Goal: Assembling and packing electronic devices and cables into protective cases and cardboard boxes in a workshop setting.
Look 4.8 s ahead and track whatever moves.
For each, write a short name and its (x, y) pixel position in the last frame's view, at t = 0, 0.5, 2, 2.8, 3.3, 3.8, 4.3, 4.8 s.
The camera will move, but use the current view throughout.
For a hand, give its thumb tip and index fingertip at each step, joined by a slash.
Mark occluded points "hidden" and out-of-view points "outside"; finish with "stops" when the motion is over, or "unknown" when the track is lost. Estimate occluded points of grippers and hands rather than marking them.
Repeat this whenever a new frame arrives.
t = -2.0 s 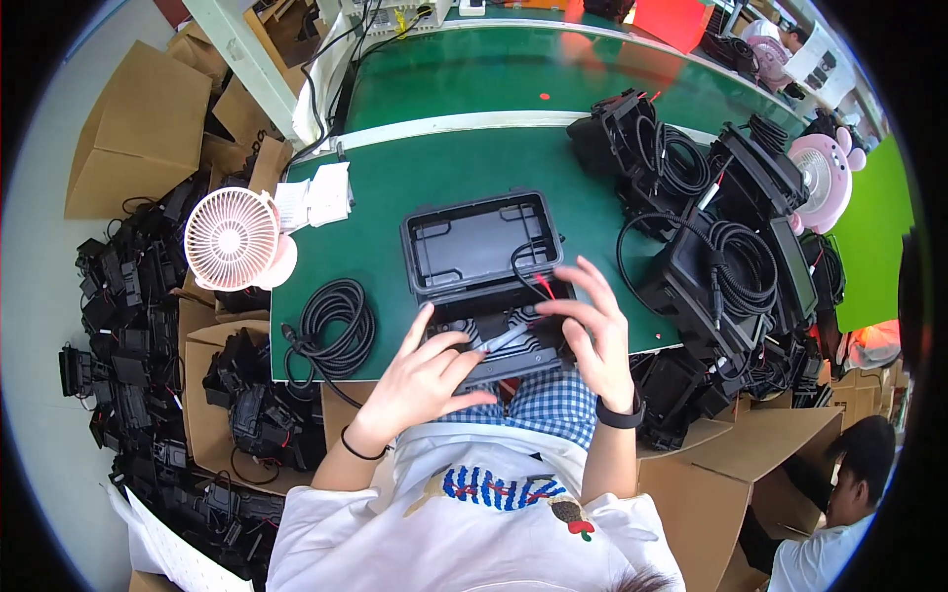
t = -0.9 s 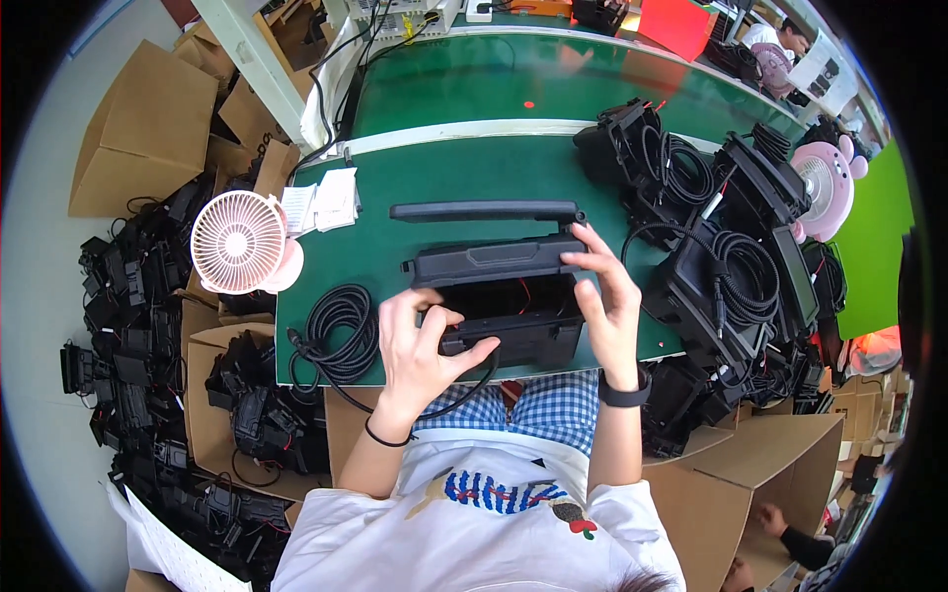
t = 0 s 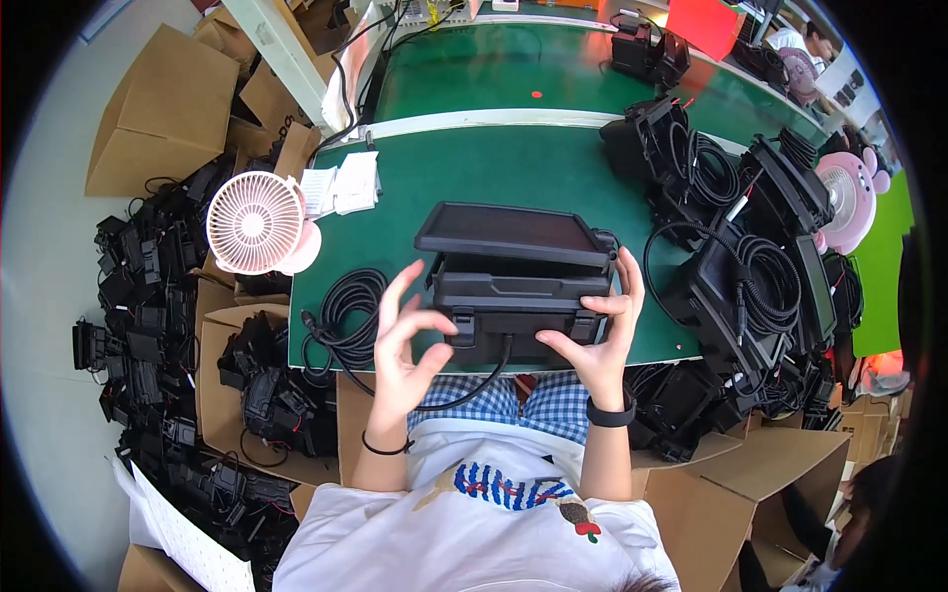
black case with hinged solar panel: (518, 284) (518, 283) (517, 282) (513, 282) (531, 279) (515, 279) (514, 324) (508, 336)
left hand: (460, 352)/(451, 321) (470, 335)/(439, 323) (464, 314)/(423, 247) (469, 307)/(422, 244) (527, 316)/(536, 255) (528, 340)/(528, 331) (492, 385)/(406, 371) (459, 357)/(404, 297)
right hand: (536, 331)/(587, 299) (536, 329)/(586, 294) (579, 328)/(579, 307) (570, 317)/(604, 261) (568, 311)/(601, 258) (618, 306)/(624, 267) (611, 306)/(605, 292) (535, 427)/(544, 384)

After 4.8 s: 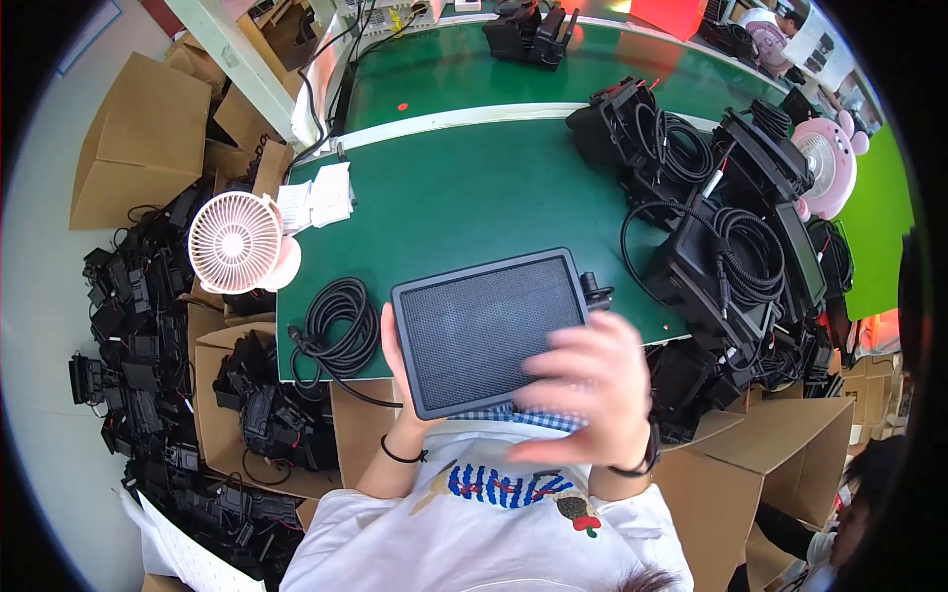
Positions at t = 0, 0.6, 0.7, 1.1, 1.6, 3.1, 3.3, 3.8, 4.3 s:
black case with hinged solar panel: (492, 332) (520, 297) (547, 298) (551, 280) (539, 281) (520, 268) stops
coiled black ribbed cable: (339, 326) (339, 326) (339, 326) (339, 326) (339, 326) (473, 232) (516, 260) stops
left hand: (444, 356)/(387, 302) (487, 341)/(434, 279) (501, 344)/(450, 276) (517, 334)/(460, 265) (408, 329)/(420, 248) (495, 313)/(513, 296) (553, 347)/(572, 330) (539, 335)/(546, 317) (533, 360)/(563, 343)
right hand: (523, 418)/(526, 374) (538, 335)/(539, 285) (636, 325)/(660, 264) (775, 259)/(764, 221) (733, 329)/(722, 237) (608, 303)/(630, 241) (637, 336)/(637, 282) (547, 366)/(567, 338) (553, 356)/(563, 336)

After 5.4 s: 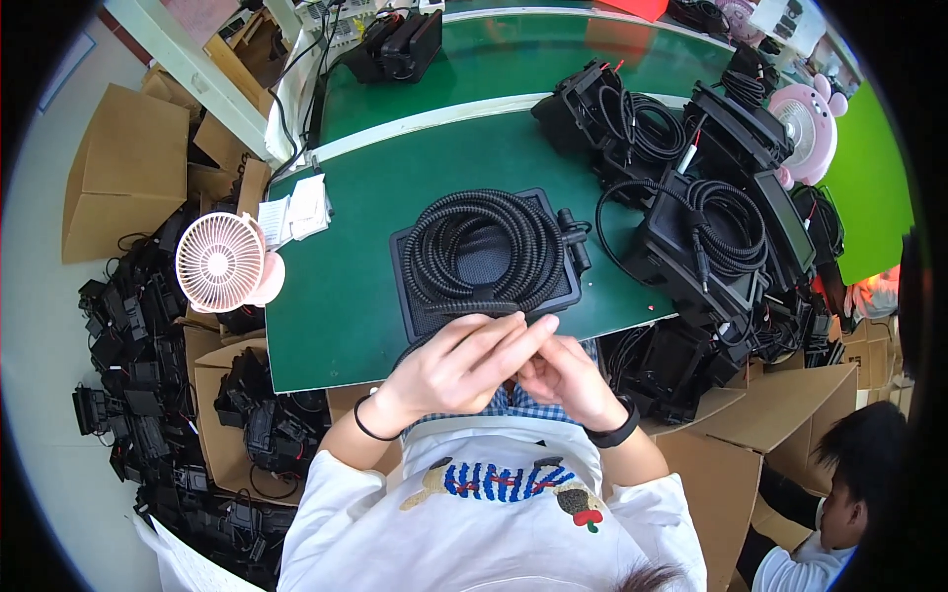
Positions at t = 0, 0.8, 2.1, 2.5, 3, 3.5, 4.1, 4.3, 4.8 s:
black case with hinged solar panel: (483, 263) (483, 263) (623, 273) stops
coiled black ribbed cable: (483, 253) (481, 257) (625, 246) stops
black case with hinged solar panel: (394, 49) (394, 49) (394, 49) (394, 49) (376, 33) (382, 42) (427, 291) (444, 288) (385, 316)
coiled black ribbed cable: hidden hidden hidden hidden hidden hidden (440, 292) (463, 285) (449, 294)
left hand: (502, 346)/(536, 326) (498, 373)/(518, 370) (572, 254)/(551, 170) (394, 108)/(381, 91) (357, 83)/(339, 77) (368, 99)/(360, 110) (479, 419)/(442, 388) (405, 343)/(380, 300) (451, 410)/(403, 379)
right hand: (539, 327)/(523, 366) (585, 312)/(578, 307) (563, 365)/(576, 383) (464, 361)/(446, 345) (457, 347)/(453, 330) (476, 322)/(468, 310) (465, 370)/(526, 289) (492, 352)/(544, 292) (474, 357)/(497, 312)

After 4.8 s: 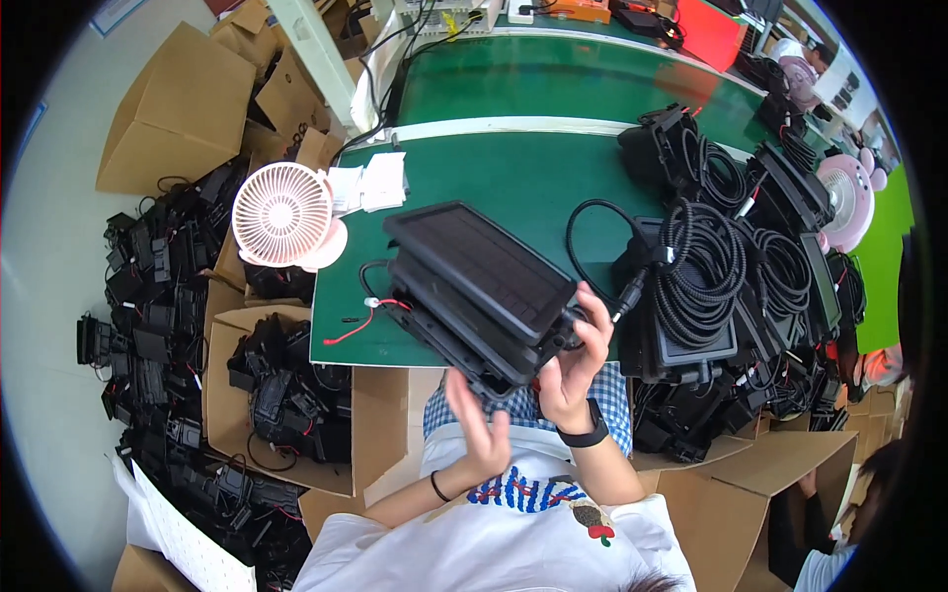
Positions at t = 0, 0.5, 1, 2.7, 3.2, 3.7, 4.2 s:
black case with hinged solar panel: (477, 296) (472, 300) (477, 264) (487, 269) (488, 267) (493, 268) (489, 282)
coiled black ribbed cable: (520, 294) (505, 299) (490, 305) (381, 294) stops
left hand: (498, 408)/(456, 369) (541, 398)/(512, 370) (530, 400)/(530, 364) (369, 335)/(363, 303) (418, 368)/(419, 347) (487, 392)/(487, 330) (493, 393)/(464, 358)
right hand: (542, 357)/(578, 315) (535, 298)/(590, 230) (559, 221)/(565, 195) (571, 244)/(572, 216) (569, 244)/(572, 213) (567, 248)/(574, 211) (586, 301)/(579, 235)

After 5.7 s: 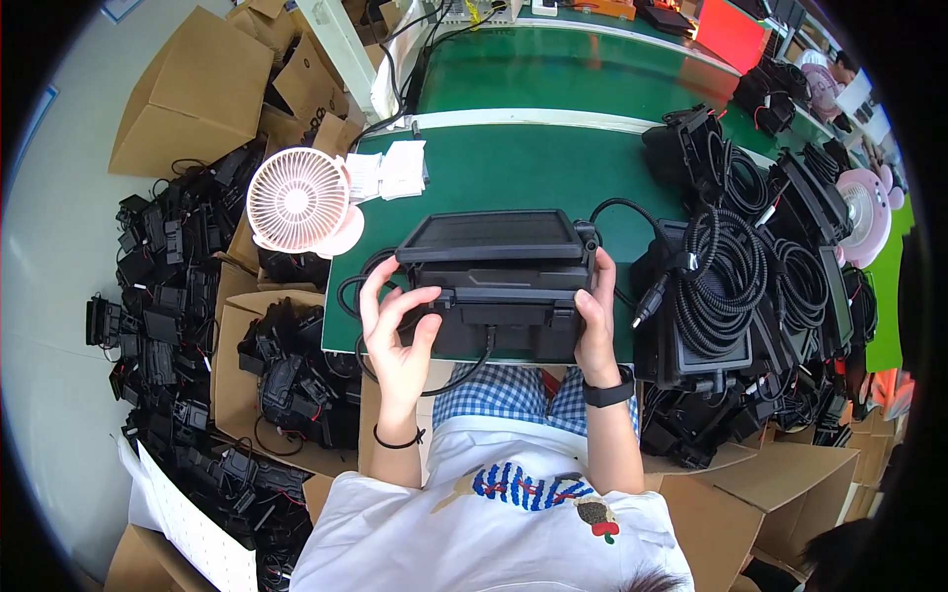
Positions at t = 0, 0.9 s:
left hand: (442, 315)/(429, 298) (429, 312)/(400, 259)
right hand: (579, 293)/(585, 244) (559, 353)/(560, 312)

